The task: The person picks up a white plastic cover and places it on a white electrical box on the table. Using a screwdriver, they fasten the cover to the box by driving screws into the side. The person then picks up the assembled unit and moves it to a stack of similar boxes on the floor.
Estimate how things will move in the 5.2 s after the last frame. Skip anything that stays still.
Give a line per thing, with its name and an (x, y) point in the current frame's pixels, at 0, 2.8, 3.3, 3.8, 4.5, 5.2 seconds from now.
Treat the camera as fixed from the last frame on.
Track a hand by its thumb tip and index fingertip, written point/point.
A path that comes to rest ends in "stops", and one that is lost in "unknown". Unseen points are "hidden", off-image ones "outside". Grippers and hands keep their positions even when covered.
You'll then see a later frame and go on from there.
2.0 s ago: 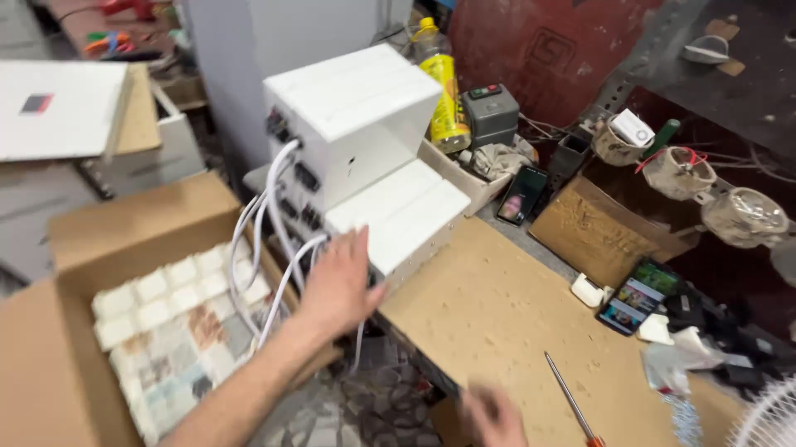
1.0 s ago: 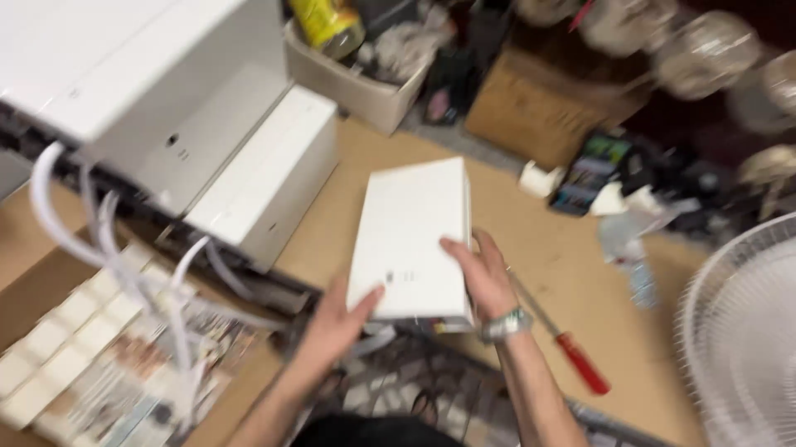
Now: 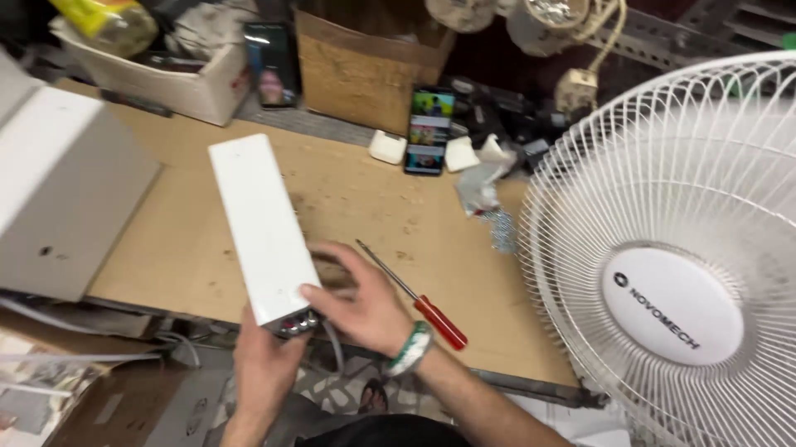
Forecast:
small white plastic cover: hidden hidden hidden (300, 398) (343, 364) (235, 446)
right hand: (310, 291)/(320, 252) (480, 225)/(483, 222) (489, 231)/(493, 231) (488, 233)/(495, 224) (487, 238)/(493, 233) (488, 251)/(491, 250)

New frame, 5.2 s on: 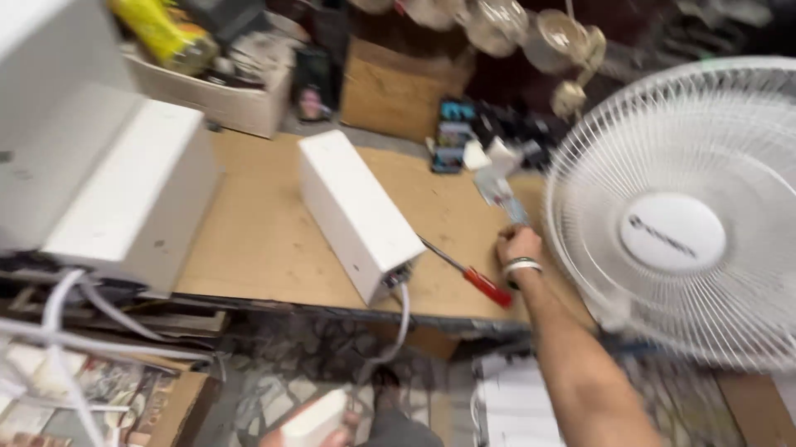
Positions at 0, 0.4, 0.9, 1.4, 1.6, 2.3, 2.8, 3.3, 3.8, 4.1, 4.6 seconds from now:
small white plastic cover: (315, 420) (331, 419) (348, 363) (336, 332) (320, 342) (316, 338) (346, 358) (337, 419) (304, 407) (311, 408) (292, 409)
left hand: (339, 420)/(342, 408) (350, 425)/(348, 399) (371, 378)/(368, 351) (364, 345)/(369, 315) (356, 351)/(349, 319) (356, 353)/(343, 325) (312, 333)/(346, 313) (304, 404)/(333, 395) (276, 384)/(301, 380) (285, 385)/(308, 383) (269, 383)/(290, 382)
right hand: (502, 237)/(504, 237) (498, 234)/(503, 229) (485, 224)/(489, 227) (410, 315)/(407, 315) (372, 360)/(366, 359) (375, 347)/(368, 361) (491, 243)/(492, 240) (499, 220)/(502, 222) (500, 225)/(503, 221) (491, 220)/(494, 215) (486, 218)/(482, 214)

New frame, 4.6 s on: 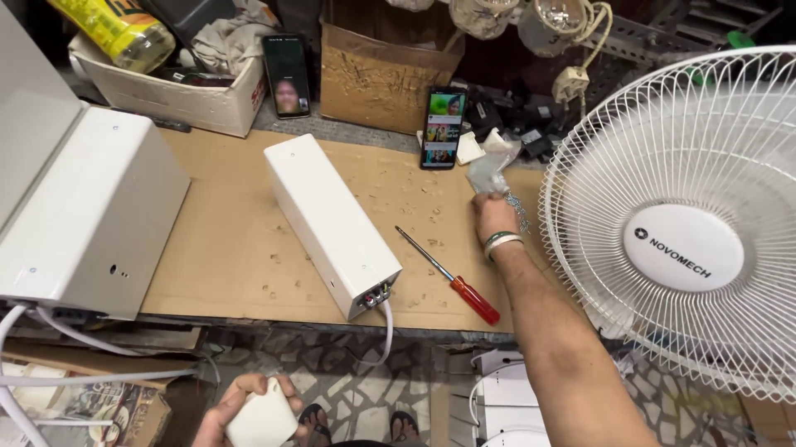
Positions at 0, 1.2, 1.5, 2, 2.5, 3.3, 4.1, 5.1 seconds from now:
small white plastic cover: (261, 418) (301, 435) (315, 435) (331, 419) (380, 383) (340, 414) (257, 391) (310, 383)
red-handled screwdriver: (449, 277) (449, 277) (449, 277) (449, 277) (449, 277) (449, 277) (449, 400) (442, 391)
left hand: (237, 392)/(260, 390) (297, 397)/(321, 390) (307, 395)/(330, 390) (318, 383)/(334, 376) (384, 352)/(393, 357) (372, 431)/(382, 420) (252, 347)/(276, 339) (320, 351)/(332, 342)
right hand: (480, 206)/(476, 202) (466, 303)/(464, 302) (505, 227)/(511, 221) (499, 215)/(500, 212) (500, 227)/(500, 228) (393, 415)/(407, 394) (453, 397)/(455, 367) (480, 418)/(460, 388)

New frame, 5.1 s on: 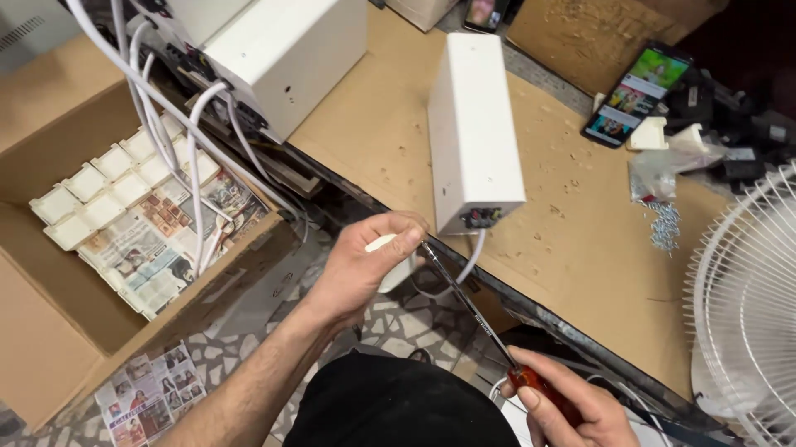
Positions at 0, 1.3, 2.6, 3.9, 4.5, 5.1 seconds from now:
small white plastic cover: (391, 256) (477, 351) (477, 229) (483, 216) stops
red-handled screwdriver: (500, 345) (491, 396) (515, 324) (520, 326) stops
left hand: (413, 233)/(424, 235) (471, 329)/(477, 324) (495, 229)/(486, 226) (503, 243)/(519, 249) (478, 213)/(489, 224) (481, 212)/(480, 229)
right hand: (525, 393)/(517, 356) outside/(517, 425) (514, 362)/(524, 335) (535, 347)/(512, 329) (525, 369)/(518, 352) (529, 357)/(541, 350)

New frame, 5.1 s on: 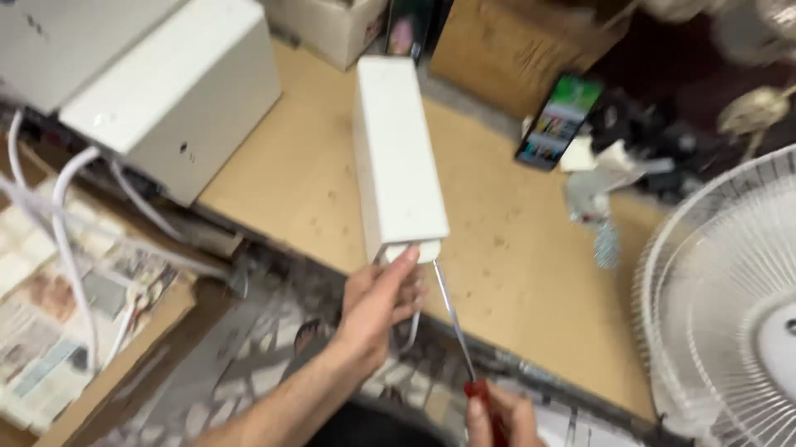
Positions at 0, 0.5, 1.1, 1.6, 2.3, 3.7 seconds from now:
small white plastic cover: (413, 252) (413, 249) (410, 245) (408, 244) (407, 232) (416, 239)
red-handled screwdriver: (468, 364) (468, 368) (478, 365) (476, 358) (468, 343) (457, 359)
left hand: (409, 250)/(413, 263) (412, 247)/(416, 260) (412, 242)/(413, 259) (411, 237)/(411, 251) (406, 229)/(409, 242) (416, 51)/(391, 47)
right hand: (478, 395)/(489, 386) (492, 403)/(470, 400) (490, 411)/(498, 402) (486, 393)/(494, 379) (473, 379)/(475, 370) (449, 418)/(466, 412)

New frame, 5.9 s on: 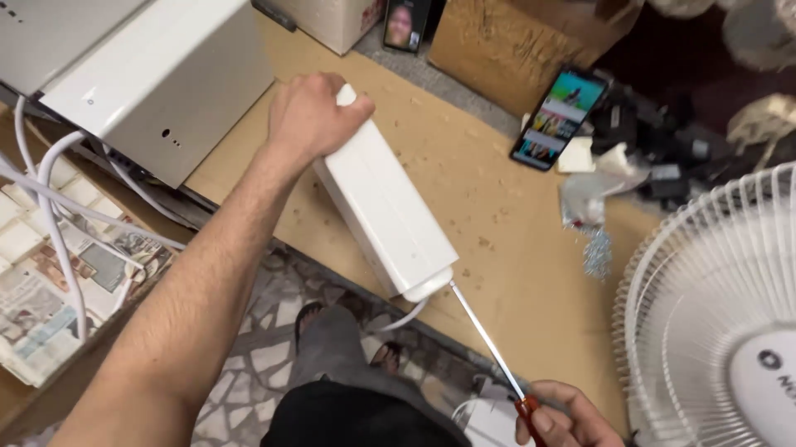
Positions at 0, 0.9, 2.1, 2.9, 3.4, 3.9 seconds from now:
white electrical box with cable: (386, 199) (379, 195) (372, 203) (374, 194) (379, 201) (370, 191)
red-handled screwdriver: (510, 377) (514, 365) (493, 370) (515, 371) (515, 382) (519, 372)
left hand: (366, 103)/(342, 101) (357, 101)/(336, 101) (355, 114)/(334, 104) (353, 109)/(333, 100) (359, 108)/(336, 102) (351, 102)/(325, 90)
right hand: (530, 413)/(532, 395) (521, 394)/(529, 379) (516, 400)/(506, 384) (531, 399)/(534, 378) (532, 400)/(544, 382) (544, 398)/(531, 398)

